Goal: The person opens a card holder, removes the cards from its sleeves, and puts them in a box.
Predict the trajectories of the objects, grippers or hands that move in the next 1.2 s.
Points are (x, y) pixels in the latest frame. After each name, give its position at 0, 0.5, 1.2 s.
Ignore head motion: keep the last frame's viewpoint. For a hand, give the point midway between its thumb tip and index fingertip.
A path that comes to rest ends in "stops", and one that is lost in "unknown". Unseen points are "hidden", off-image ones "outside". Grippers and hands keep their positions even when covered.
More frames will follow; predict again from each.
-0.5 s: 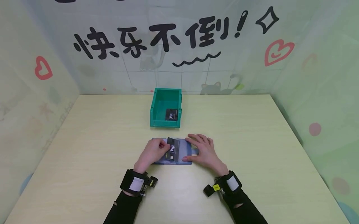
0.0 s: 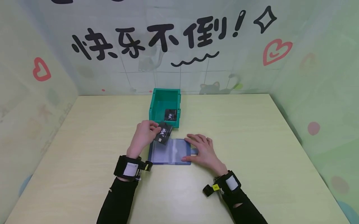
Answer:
black VIP card: (164, 133) (166, 110) (171, 113)
left hand: (159, 127) (161, 106) (168, 111)

